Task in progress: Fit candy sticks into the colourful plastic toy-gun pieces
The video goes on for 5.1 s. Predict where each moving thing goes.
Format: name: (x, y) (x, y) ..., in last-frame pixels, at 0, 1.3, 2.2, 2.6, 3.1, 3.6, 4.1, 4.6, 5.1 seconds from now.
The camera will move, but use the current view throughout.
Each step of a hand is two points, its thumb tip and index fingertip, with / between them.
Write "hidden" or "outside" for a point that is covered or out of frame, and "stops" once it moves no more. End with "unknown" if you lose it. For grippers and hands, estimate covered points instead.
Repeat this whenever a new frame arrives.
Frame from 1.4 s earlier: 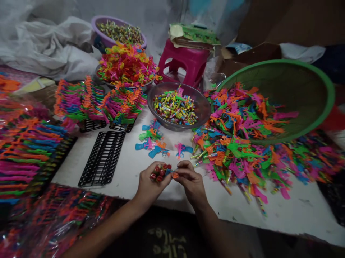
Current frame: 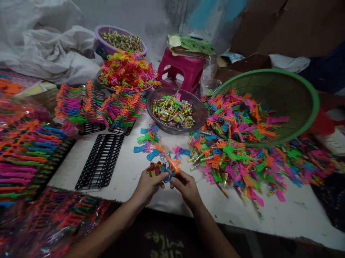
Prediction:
bunch of candy sticks: (156, 169) (165, 179) (152, 167) (159, 170) (152, 166) (153, 166) (159, 166) (156, 167) (158, 170)
blue and orange toy gun: (171, 168) (180, 165) hidden hidden hidden hidden hidden hidden hidden
blue and pink toy gun: (181, 152) (181, 152) (180, 151) (174, 160) (224, 145) hidden hidden hidden hidden
blue and orange toy gun: (156, 152) (156, 152) (156, 152) (156, 152) (156, 152) (168, 167) (171, 168) (179, 160) (174, 163)
left hand: (168, 172)/(167, 169) (178, 182)/(175, 177) (161, 168)/(157, 163) (168, 173)/(166, 167) (158, 165)/(159, 159) (162, 171)/(160, 174) (167, 173)/(166, 174) (168, 170)/(164, 166) (166, 171)/(165, 168)
right hand: (175, 175)/(172, 173) (177, 168)/(175, 170) (180, 156)/(178, 154) (173, 165)/(172, 169) (216, 151)/(216, 150) (176, 169)/(174, 156) (179, 165)/(166, 162) (176, 160)/(174, 162) (171, 163)/(168, 164)

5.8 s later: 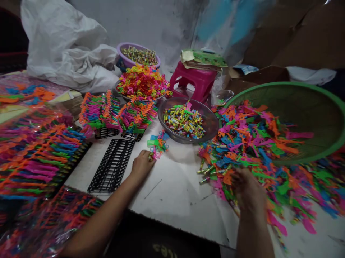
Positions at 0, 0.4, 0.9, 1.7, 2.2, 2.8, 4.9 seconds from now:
bunch of candy sticks: (150, 157) (164, 175) (164, 176) (168, 183) (169, 182) (169, 189) (87, 112)
blue and pink toy gun: (155, 153) (177, 175) (186, 172) (186, 178) (188, 176) (188, 179) hidden
green and orange toy gun: (155, 143) (155, 143) (155, 143) (155, 143) (155, 143) (155, 143) (170, 159)
left hand: (155, 160)/(155, 155) (174, 178)/(173, 181) (176, 179)/(173, 174) (176, 185)/(177, 178) (177, 184)/(179, 176) (172, 188)/(178, 182) (115, 137)/(115, 137)
right hand: (241, 167)/(236, 166) (176, 176)/(172, 174) (183, 172)/(183, 176) (182, 175)/(182, 177) (184, 176)/(183, 177) (181, 181)/(181, 184) (169, 159)/(176, 153)

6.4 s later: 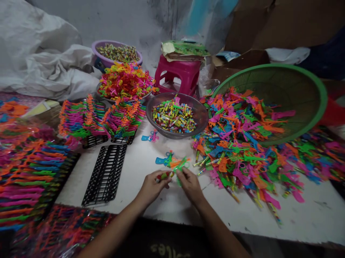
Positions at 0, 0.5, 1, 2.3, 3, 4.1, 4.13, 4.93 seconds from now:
bunch of candy sticks: (164, 176) (159, 168) (155, 167) (161, 178) (150, 160) (166, 184) (167, 185) hidden
green and orange toy gun: (180, 167) (197, 158) stops
blue and green toy gun: (163, 160) (173, 165) (179, 166) (182, 167) hidden hidden hidden hidden
blue and pink toy gun: (150, 137) (150, 137) (150, 137) (150, 137) (157, 154) (180, 171) (180, 172) hidden
left hand: (169, 175)/(170, 172) (169, 171)/(168, 173) (162, 165)/(163, 164) (171, 177)/(174, 175) (157, 160)/(158, 166) (176, 184)/(177, 183) (178, 185)/(178, 183) unknown
right hand: (183, 168)/(185, 175) (178, 170)/(174, 172) (179, 165)/(180, 169) (179, 169)/(181, 176) (181, 171)/(177, 176) (179, 174)/(177, 180) (180, 175)/(177, 181) (226, 121)/(243, 112)

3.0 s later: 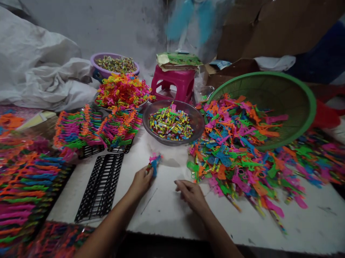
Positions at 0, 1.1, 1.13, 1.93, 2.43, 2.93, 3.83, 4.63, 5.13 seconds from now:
bunch of candy sticks: (148, 169) (163, 195) (164, 197) hidden hidden (156, 177) hidden hidden hidden
blue and pink toy gun: (155, 163) (179, 181) (179, 182) hidden hidden hidden hidden hidden hidden
handful of colourful toy guns: hidden hidden hidden hidden (257, 103) (318, 77) (144, 178) stops
bunch of candy sticks: hidden hidden hidden hidden hidden hidden (173, 123) (156, 185) (153, 194)
left hand: (154, 169)/(156, 175) (174, 195)/(175, 193) (175, 196)/(176, 194) unknown
right hand: (178, 180)/(175, 186) (176, 185)/(174, 191) (177, 185)/(174, 191) (222, 127)/(238, 118) (248, 111)/(258, 107) (294, 81)/(314, 82) (173, 129)/(170, 124) (162, 178)/(160, 176) (151, 210)/(145, 194)

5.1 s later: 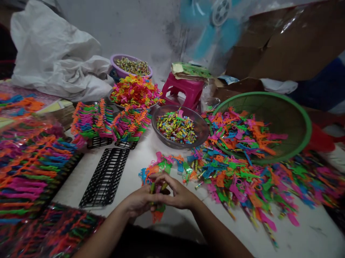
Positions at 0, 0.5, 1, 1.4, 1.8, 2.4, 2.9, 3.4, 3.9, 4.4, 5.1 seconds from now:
blue and orange toy gun: (177, 163) (177, 162) (182, 176) (180, 179) (182, 182) hidden hidden hidden hidden hidden hidden
green and pink toy gun: (165, 166) (165, 166) (165, 166) (165, 166) (165, 166) (172, 166) (176, 168) (185, 165) hidden hidden hidden
pink and green toy gun: (160, 158) (160, 158) (160, 158) (160, 158) (160, 158) (160, 158) (160, 158) (160, 158) (163, 169) (172, 178) (178, 171)
bunch of candy sticks: (159, 188) (147, 177) (159, 179) (159, 184) (163, 191) (149, 177) (159, 179) (163, 181) (145, 175) (155, 174) (162, 182)
left hand: (165, 197)/(167, 195) (158, 178)/(159, 173) (168, 179)/(169, 177) (168, 187)/(168, 179) (172, 191)/(173, 185) (158, 178)/(158, 174) (165, 178)/(167, 183) (166, 179)/(167, 174) (153, 172)/(154, 170) (163, 173)/(162, 170) (171, 182)/(170, 176)
right hand: (158, 201)/(153, 187) (178, 165)/(181, 159) (181, 166)/(180, 171) (176, 170)/(174, 173) (180, 172)/(177, 173) (172, 170)/(174, 166) (175, 171)/(174, 176) (193, 168)/(192, 170) (162, 170)/(162, 163) (174, 171)/(174, 172) (176, 173)/(177, 178)

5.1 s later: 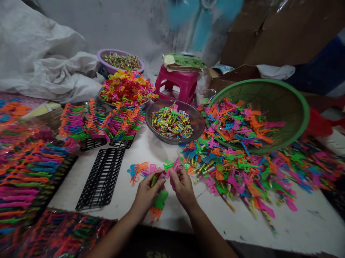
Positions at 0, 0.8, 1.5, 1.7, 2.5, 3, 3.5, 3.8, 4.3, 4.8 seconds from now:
handful of colourful toy guns: (144, 172) (144, 172) (144, 172) (144, 172) (149, 175) (154, 167) stops
green and orange toy gun: (158, 204) (154, 207) (177, 176) (178, 175) (183, 167) (183, 167) (183, 167) (183, 167) hidden hidden
bunch of candy sticks: (157, 179) (144, 177) (162, 182) (161, 182) hidden hidden hidden hidden hidden hidden
bunch of candy sticks: hidden hidden hidden hidden hidden hidden hidden (179, 119) (148, 173) (154, 176)
left hand: (165, 179)/(165, 173) (149, 172)/(151, 168) (168, 184)/(170, 177) (167, 183)/(168, 175) (158, 180)/(154, 165) (156, 172)/(154, 161) (152, 169)/(155, 163) (148, 167)/(152, 161) (149, 168)/(156, 159) (150, 169)/(156, 163)
right hand: (171, 169)/(172, 174) (157, 211)/(159, 196) (174, 169)/(173, 175) (175, 169)/(173, 172) (243, 141)/(269, 140) (178, 126)/(182, 123) (167, 118)/(168, 115) (174, 123)/(174, 122) (154, 179)/(145, 168) (158, 180)/(150, 169)

